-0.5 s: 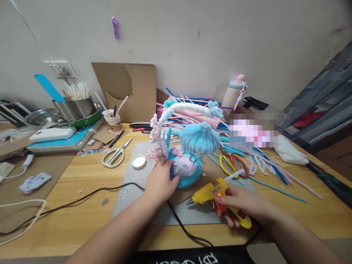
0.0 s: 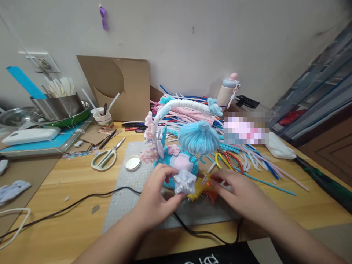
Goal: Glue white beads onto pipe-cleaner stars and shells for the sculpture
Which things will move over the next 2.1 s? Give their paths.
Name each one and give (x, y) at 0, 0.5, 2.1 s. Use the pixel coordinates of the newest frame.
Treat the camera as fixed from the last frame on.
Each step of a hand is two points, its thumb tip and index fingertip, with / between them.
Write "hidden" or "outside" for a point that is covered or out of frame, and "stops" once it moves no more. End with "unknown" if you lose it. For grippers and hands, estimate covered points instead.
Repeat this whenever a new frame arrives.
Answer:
yellow hot glue gun: (202, 186) hidden (199, 180)
pale blue beaded pipe-cleaner star: (185, 181) (187, 194) (180, 183)
left hand: (180, 191)/(179, 175) (184, 206)/(187, 185) (181, 187)/(180, 184)
right hand: (208, 184)/(208, 187) (194, 189)/(186, 192) (187, 181)/(179, 177)

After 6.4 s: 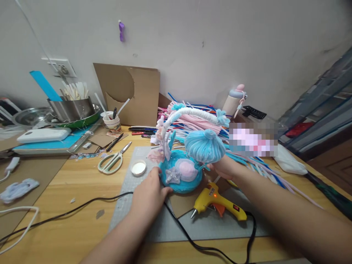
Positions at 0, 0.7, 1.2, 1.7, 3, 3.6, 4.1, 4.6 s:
yellow hot glue gun: (210, 197) (210, 197) (210, 197) (210, 197) (257, 197) (224, 154) (223, 155) (237, 172)
pink pipe-cleaner star: hidden hidden (206, 169) (178, 195) (185, 201) stops
left hand: (168, 188)/(163, 176) (160, 186)/(158, 169) (157, 173)/(153, 157) (163, 176)/(159, 171) (181, 201)/(182, 194) (171, 185)/(155, 167) (168, 173)/(157, 159) unknown
right hand: (197, 150)/(193, 147) (186, 144)/(184, 140) (198, 172)/(196, 161) (179, 207)/(172, 185) (253, 222)/(254, 226) (213, 155)/(208, 154) (210, 155)/(205, 154) (211, 182)/(213, 173)

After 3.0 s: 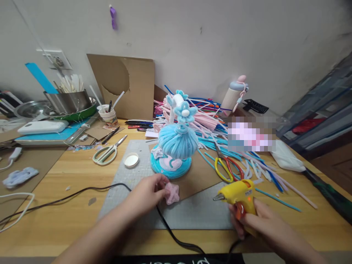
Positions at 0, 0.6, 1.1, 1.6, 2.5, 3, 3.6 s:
yellow hot glue gun: (239, 191) (212, 149) (211, 149) (220, 167) (257, 193) (224, 148) (215, 162)
pink pipe-cleaner star: (172, 193) (171, 194) (171, 194) (171, 194) (177, 188) (178, 162) (170, 167)
left hand: (168, 193)/(169, 187) (158, 178)/(145, 160) (157, 166)/(148, 152) unknown
right hand: (236, 215)/(237, 219) (204, 149)/(200, 148) (202, 149)/(197, 148) (200, 176)/(202, 167) (233, 207)/(237, 197) (210, 150)/(207, 148) (201, 174)/(206, 162)

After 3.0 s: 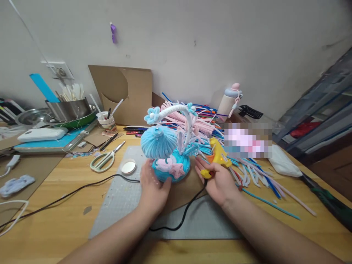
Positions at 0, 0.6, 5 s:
yellow hot glue gun: (218, 155) (212, 170) hidden
pink pipe-cleaner star: (175, 169) (165, 175) (165, 175)
left hand: (170, 177)/(156, 160) (152, 167)/(146, 153) (157, 182)/(158, 191)
right hand: (206, 157)/(203, 154) (197, 181)/(202, 168) unknown

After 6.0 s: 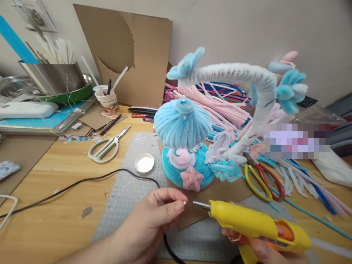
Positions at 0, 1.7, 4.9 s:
yellow hot glue gun: (253, 223) (255, 231) (257, 234)
tiny white bead: (185, 203) (188, 211) (190, 214)
left hand: (187, 202)/(184, 202) (192, 212)/(188, 209) (191, 214)/(186, 217)
right hand: (255, 243)/(227, 236) (248, 257)/(236, 258) outside/(237, 257)

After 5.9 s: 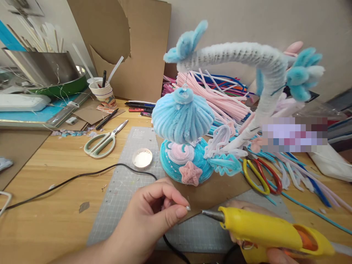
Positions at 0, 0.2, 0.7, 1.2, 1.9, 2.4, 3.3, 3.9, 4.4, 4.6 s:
yellow hot glue gun: (268, 232) (275, 220) (296, 223) (302, 223) (311, 224) (305, 223) (305, 222) (300, 222) (295, 217) (272, 217)
left hand: (190, 208)/(185, 210) (188, 203)/(185, 206) (186, 181)/(191, 184) (183, 179)/(188, 176) (184, 178)/(190, 175) (186, 180)/(191, 174) (184, 177)/(183, 167) (182, 168)/(176, 174) (176, 171)/(174, 174) (176, 171)/(173, 176)
right hand: (259, 250)/(237, 248) (271, 244)/(245, 231) (284, 231)/(264, 233) unknown

